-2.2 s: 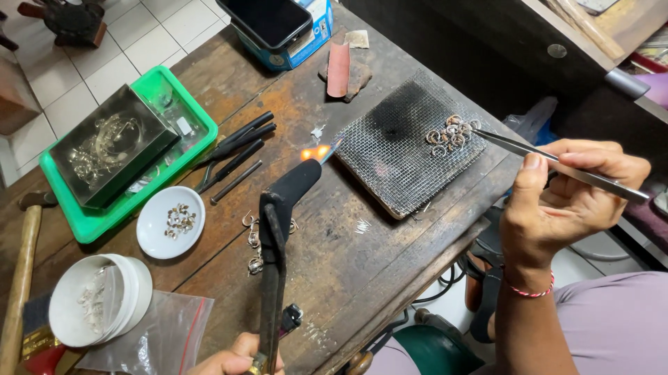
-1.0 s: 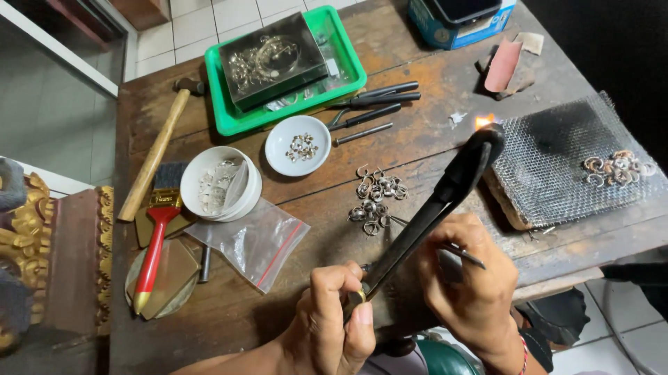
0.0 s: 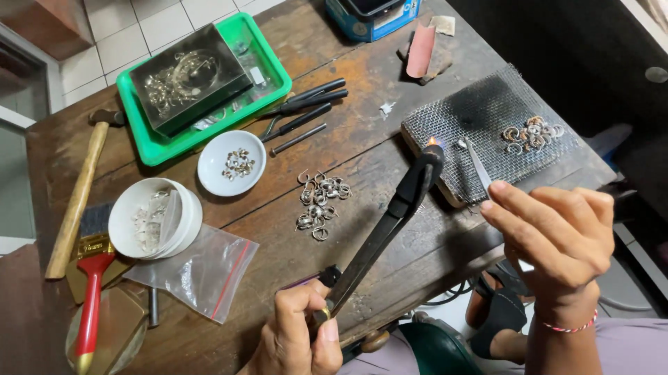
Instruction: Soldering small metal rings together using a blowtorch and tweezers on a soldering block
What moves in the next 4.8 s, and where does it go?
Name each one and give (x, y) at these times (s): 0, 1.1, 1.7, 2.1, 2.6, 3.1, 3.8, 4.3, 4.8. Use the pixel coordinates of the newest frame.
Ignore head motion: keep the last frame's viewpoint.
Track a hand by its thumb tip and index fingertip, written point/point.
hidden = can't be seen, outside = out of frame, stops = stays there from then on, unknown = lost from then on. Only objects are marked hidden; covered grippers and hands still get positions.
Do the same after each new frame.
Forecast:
black blowtorch: (388, 227) (394, 237) (397, 238) (399, 239) (394, 239) (403, 238) (395, 236) (359, 223) (406, 242)
steel tweezers: (491, 193) (569, 181) (571, 180) (570, 190) (599, 189) (599, 187) (602, 190) (581, 200) (572, 202)
small silver ring: (462, 144) (471, 149) (470, 156) stops
left hand: (328, 324)/(316, 303) (338, 322)/(324, 310) (339, 323)/(326, 311) (342, 323)/(328, 310) (339, 322)/(323, 311) (342, 325)/(327, 312) (341, 323)/(326, 312) (320, 321)/(299, 309) (342, 328)/(327, 310)
right hand: (509, 220)/(483, 207) (551, 175)/(587, 182) (549, 173)/(585, 180) (545, 184)/(581, 191) (590, 181)/(615, 193) (591, 181)/(615, 190) (589, 181)/(617, 193) (565, 191)/(598, 203) (555, 193)/(586, 203)

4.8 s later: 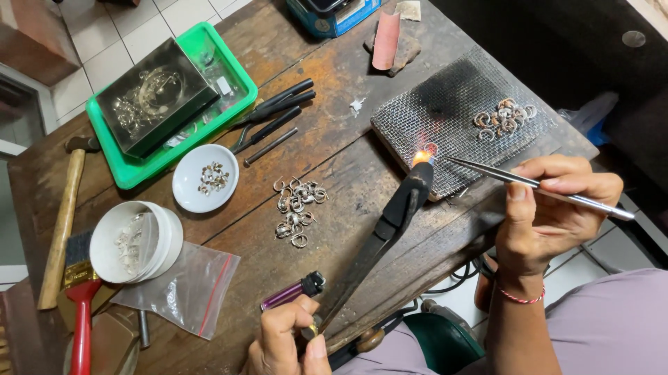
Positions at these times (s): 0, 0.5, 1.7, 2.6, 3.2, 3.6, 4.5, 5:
black blowtorch: (380, 242) (369, 236) (370, 236) (350, 228) (383, 242) (379, 240) stops
left hand: (319, 336)/(304, 318) (312, 335)/(298, 321) (315, 335)/(299, 318) (305, 331)/(294, 320) (320, 338)/(306, 319) (318, 334)/(306, 319) stops
right hand: (522, 179)/(554, 186) (517, 178)/(549, 186) (511, 178)/(545, 186) stops

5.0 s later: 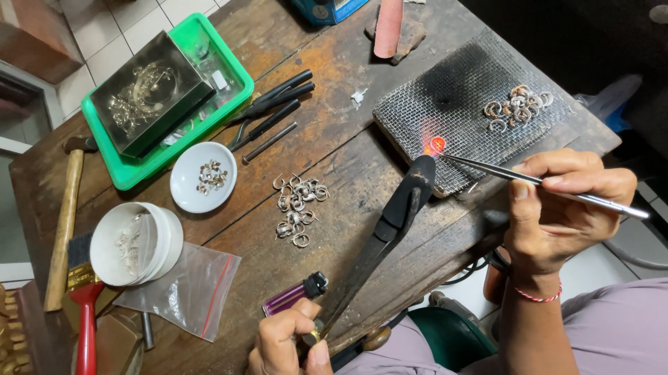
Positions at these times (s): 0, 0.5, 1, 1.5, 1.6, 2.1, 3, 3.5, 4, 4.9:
black blowtorch: (381, 239) (381, 239) (381, 239) (371, 237) (387, 242) (279, 224) (326, 235) (316, 225) (319, 226) (322, 223)
steel tweezers: (545, 184) (546, 186) (546, 186) (545, 184) (545, 185) (551, 184) (475, 242) (539, 190) (524, 182) (621, 170)
small silver ring: (437, 144) (437, 144) (437, 144) (437, 144) (437, 144) (437, 144) (437, 144) (437, 144) (437, 145) (496, 132)
left hand: (317, 339)/(305, 323) (315, 340)/(307, 325) (315, 341)/(306, 324) (315, 337)/(305, 325) (320, 339)/(309, 325) (255, 337)/(294, 333) (284, 354)/(266, 341) (289, 347)/(267, 328) (289, 346)/(267, 327) (294, 337)/(273, 331)
right hand: (522, 177)/(560, 183) (521, 179)/(560, 185) (521, 178)/(560, 185) (522, 178)/(560, 183) (522, 178)/(560, 184) (531, 173)/(569, 186) (456, 240)/(485, 243) (515, 175)/(546, 189) (502, 170)/(528, 180) (612, 159)/(650, 178)

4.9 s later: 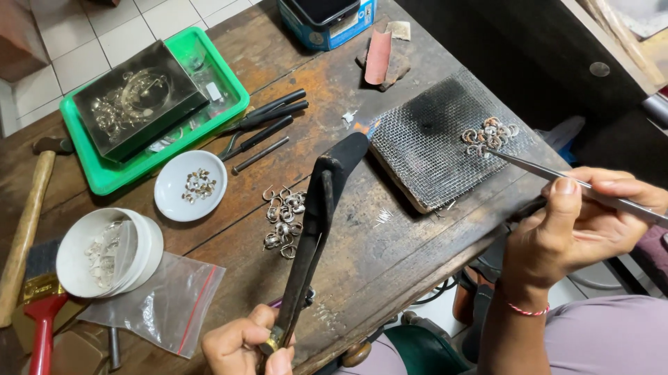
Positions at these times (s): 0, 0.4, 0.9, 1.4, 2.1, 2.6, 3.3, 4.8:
black blowtorch: (313, 231) (313, 232) (319, 230) (319, 235) (327, 230) (327, 230) (352, 241) (345, 237)
steel tweezers: (579, 186) (575, 191) (402, 268) (345, 278) (358, 275) (345, 272) (528, 175) (507, 178)
small silver ring: (288, 251) (288, 251) (288, 251) (288, 251) (288, 251) (290, 251) (434, 160) (422, 154)
left hand: (284, 345)/(260, 340) (282, 349)/(256, 334) (278, 354)/(264, 329) (277, 358)/(266, 330) (279, 361)/(267, 330) (281, 360)/(267, 329) (302, 347)/(284, 327) (300, 343)/(287, 332)
right hand: (573, 176)/(602, 194) (560, 176)/(581, 197) (382, 265)/(406, 267) (334, 285)/(345, 274) (344, 276)/(359, 272) (332, 276)/(345, 267) (499, 172)/(522, 178) (486, 169)/(516, 177)

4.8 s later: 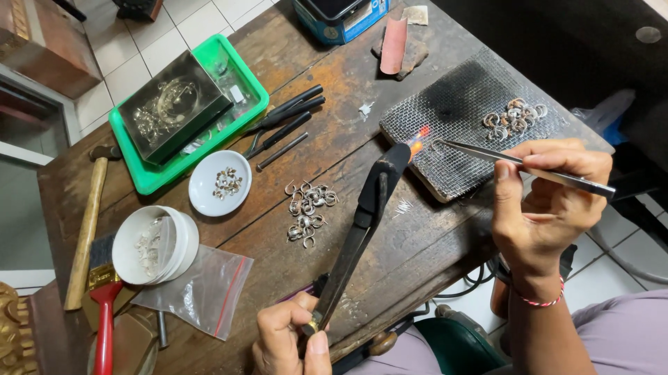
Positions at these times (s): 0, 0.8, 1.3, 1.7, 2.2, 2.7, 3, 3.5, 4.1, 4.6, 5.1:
black blowtorch: (360, 231) (341, 225) (364, 235) (348, 226) (374, 237) (365, 235) (370, 235) (367, 239) (360, 234) (362, 234) (372, 236)
steel tweezers: (527, 167) (546, 185) (534, 183) (534, 182) (538, 186) (576, 180) (570, 183) (558, 185) (530, 190) stops
left hand: (317, 331)/(307, 321) (309, 329)/(293, 317) (318, 332)/(309, 321) (313, 329)/(299, 316) (326, 333)/(312, 320) (317, 335)/(305, 323) (323, 332)/(311, 320) (323, 334)/(307, 325) (317, 331)/(302, 320) (318, 333)/(305, 321) (323, 335)/(313, 323)
right hand: (504, 158)/(537, 164) (526, 176)/(561, 183) (513, 175)/(551, 181) (514, 174)/(552, 183) (519, 176)/(558, 185) (569, 174)/(599, 184) (554, 177)/(595, 190) (542, 174)/(576, 188) (514, 184)/(551, 190) stops

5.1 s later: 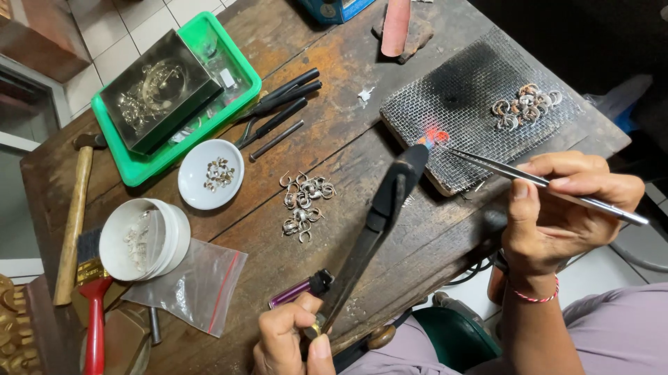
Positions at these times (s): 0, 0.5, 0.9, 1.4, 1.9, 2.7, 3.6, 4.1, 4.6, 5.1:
black blowtorch: (372, 231) (372, 232) (374, 233) (376, 233) (376, 232) (376, 231) (373, 231) (376, 232) (375, 232) (311, 215)
steel tweezers: (548, 185) (547, 184) (545, 185) (545, 185) (546, 184) (547, 185) (548, 185) (547, 186) (548, 187) (510, 227)
left hand: (319, 336)/(308, 322) (316, 335)/(307, 321) (320, 334)/(309, 323) (320, 334)/(312, 322) (321, 333)/(311, 321) (320, 333)/(311, 321) (321, 334)/(311, 321) (322, 333)/(312, 322) (321, 333)/(311, 322) (288, 345)/(266, 324)
right hand: (526, 176)/(567, 185) (524, 176)/(565, 184) (523, 175)/(563, 185) (524, 174)/(565, 186) (523, 175)/(562, 185) (523, 175)/(566, 185) (523, 176)/(566, 186) (523, 177)/(566, 187) (525, 175)/(567, 185) (492, 218)/(531, 228)

